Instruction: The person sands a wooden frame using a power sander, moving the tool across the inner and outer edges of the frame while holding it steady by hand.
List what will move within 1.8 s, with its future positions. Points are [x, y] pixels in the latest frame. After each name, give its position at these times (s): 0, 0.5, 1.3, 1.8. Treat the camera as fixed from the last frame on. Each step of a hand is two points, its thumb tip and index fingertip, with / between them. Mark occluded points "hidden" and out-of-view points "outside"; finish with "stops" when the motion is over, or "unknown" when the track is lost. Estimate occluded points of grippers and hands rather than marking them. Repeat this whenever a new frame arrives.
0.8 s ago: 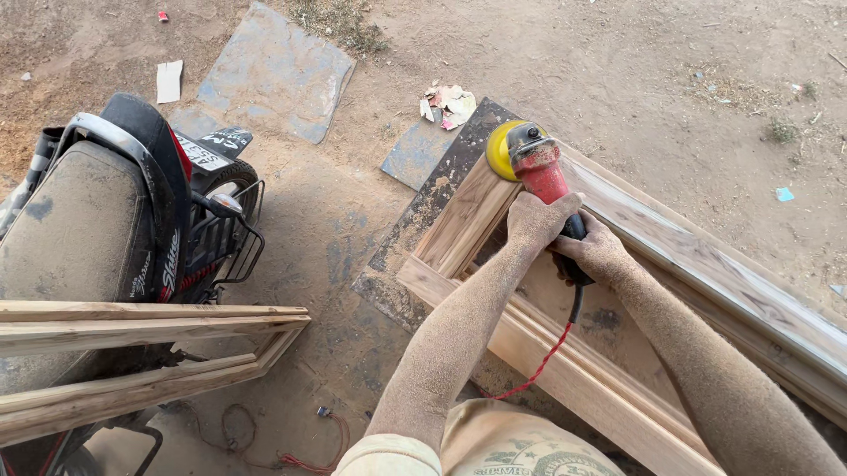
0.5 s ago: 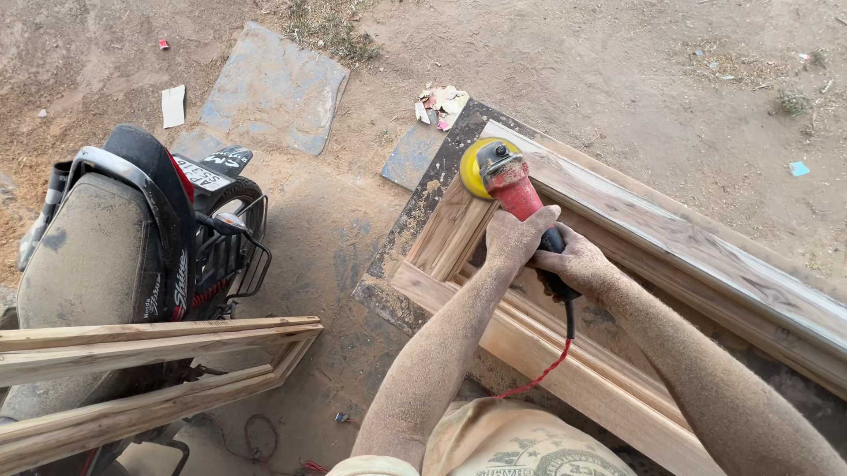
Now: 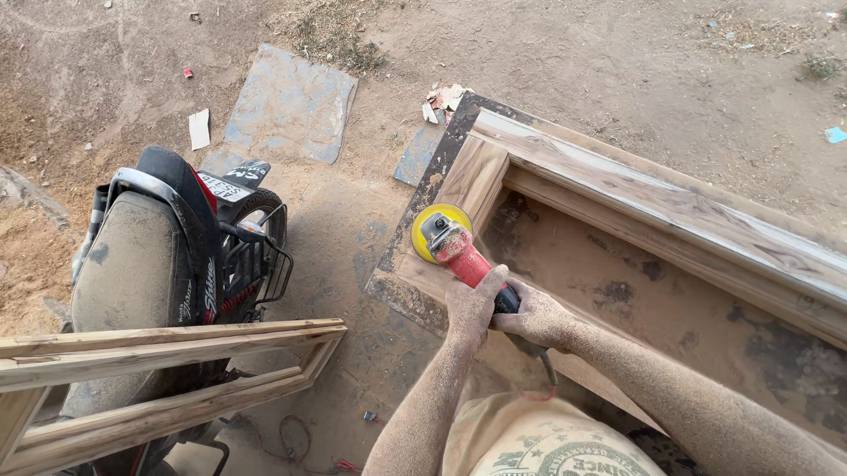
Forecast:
red power sander with yellow disc: [464, 262] [469, 280] [485, 273] [518, 348]
left hand: [502, 270]/[493, 281] [502, 289]/[496, 290] [520, 292]/[508, 302] [551, 376]/[538, 376]
right hand: [485, 325]/[494, 289] [498, 341]/[511, 296] [499, 341]/[511, 303] [518, 418]/[542, 374]

